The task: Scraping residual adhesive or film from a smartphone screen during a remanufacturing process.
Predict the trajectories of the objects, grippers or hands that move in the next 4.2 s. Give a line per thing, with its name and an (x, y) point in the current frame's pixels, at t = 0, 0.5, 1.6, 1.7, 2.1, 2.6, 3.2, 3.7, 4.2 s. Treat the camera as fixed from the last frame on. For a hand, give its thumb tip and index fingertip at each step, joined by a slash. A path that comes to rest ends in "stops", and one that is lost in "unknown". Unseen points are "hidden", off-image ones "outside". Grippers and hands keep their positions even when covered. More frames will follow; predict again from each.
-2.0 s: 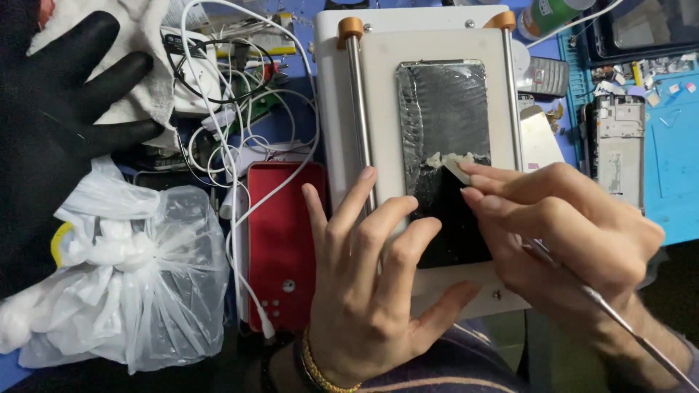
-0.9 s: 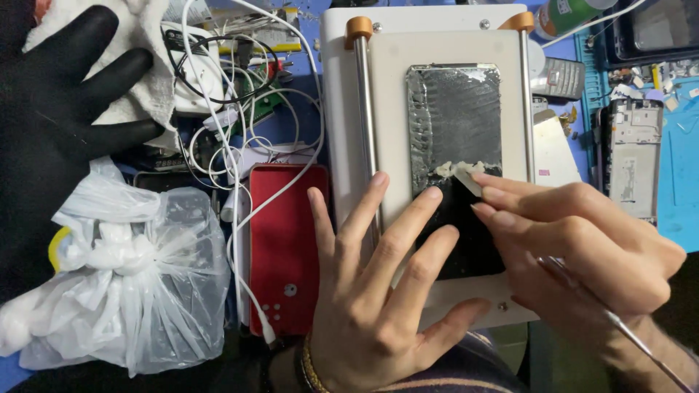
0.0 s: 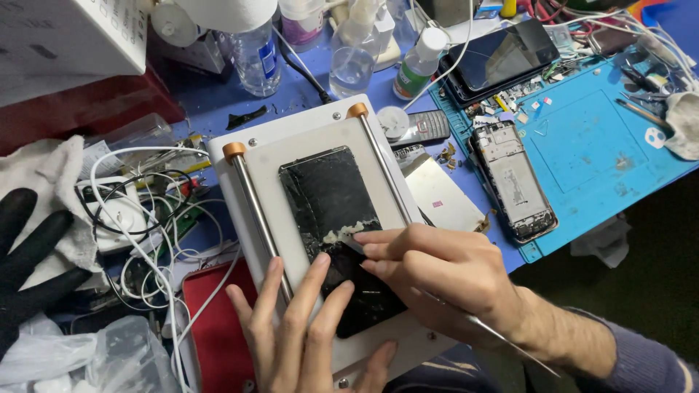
metal scraper with flat blade: (450, 306) (443, 300) (419, 278) (421, 276) (427, 292) (453, 312) (453, 308) (444, 299) (463, 317)
right hand: (374, 264)/(392, 268) (376, 267)/(370, 266) (368, 262)/(373, 257) (367, 258)/(368, 253) (375, 264)/(373, 263) (385, 268)/(392, 265) (385, 263)/(393, 261) (375, 257)/(390, 262) (389, 274)/(405, 276)

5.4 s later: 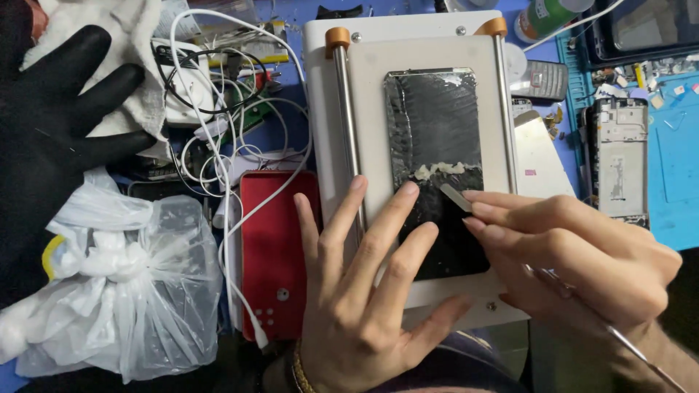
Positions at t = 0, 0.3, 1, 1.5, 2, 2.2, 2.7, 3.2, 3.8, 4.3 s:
metal scraper with flat blade: (559, 286) (564, 275) (562, 258) (566, 271) (573, 269) (567, 254) (569, 254) (578, 259) (565, 254) (572, 262)
right hand: (483, 223)/(488, 221) (481, 221)/(494, 219) (477, 214)/(494, 212) (477, 225)/(494, 214) (484, 220)/(508, 217) (484, 207)/(503, 208) (491, 210)/(511, 214) (504, 229)/(528, 233) (496, 214)/(517, 222) (497, 227)/(520, 229)

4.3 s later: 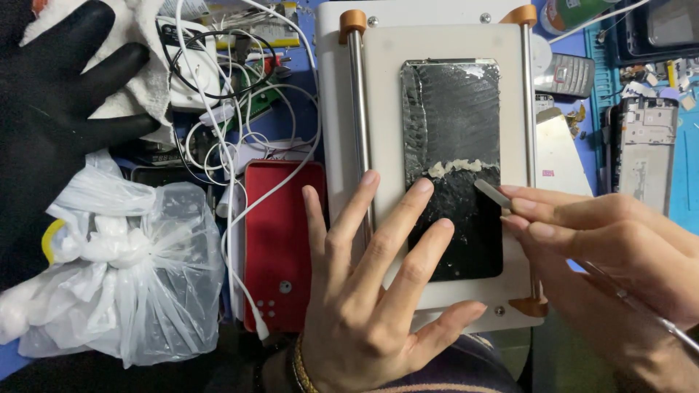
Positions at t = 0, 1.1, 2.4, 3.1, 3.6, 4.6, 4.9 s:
metal scraper with flat blade: (596, 272) (599, 270) (580, 254) (597, 272) (584, 254) (595, 265) (588, 261)
right hand: (515, 231)/(541, 234) (520, 229)/(541, 231) (503, 200)/(525, 212) (516, 239)/(537, 237) (504, 203)/(523, 210) (511, 229)/(537, 232) (508, 216)/(536, 224)

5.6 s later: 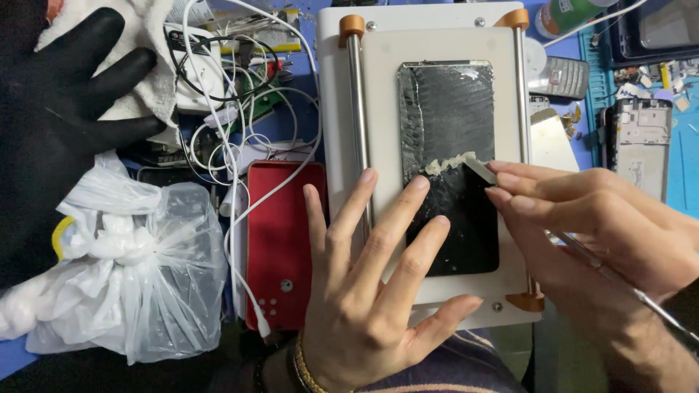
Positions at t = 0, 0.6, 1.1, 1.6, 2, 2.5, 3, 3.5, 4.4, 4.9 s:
metal scraper with flat blade: (583, 253) (589, 251) (604, 270) (592, 250) (594, 252) (597, 250) (591, 246) (599, 253) (598, 247) (597, 254)
left hand: (476, 301)/(438, 224) (479, 301)/(440, 224) (481, 303)/(443, 226) (480, 302)/(440, 223) (480, 301)/(442, 225) (480, 303)/(441, 225) (478, 302)/(440, 225) (478, 304)/(440, 227) (480, 302)/(441, 225) (485, 316)/(459, 234)
right hand: (501, 199)/(517, 202) (510, 200)/(521, 199) (526, 216)/(553, 230) (508, 195)/(532, 202) (512, 209)/(544, 218) (512, 201)/(542, 214) (510, 189)/(533, 198) (519, 199)/(548, 214) (527, 198)/(552, 210) (518, 196)/(539, 202)

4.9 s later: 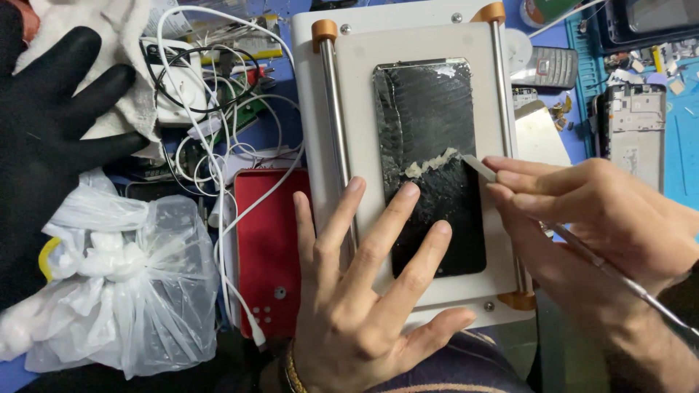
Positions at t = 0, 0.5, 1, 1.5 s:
metal scraper with flat blade: (581, 247) (589, 252) (593, 259) (588, 243)
right hand: (501, 190)/(521, 196) (508, 199)/(539, 212) (514, 201)/(547, 218) (510, 189)/(536, 204)

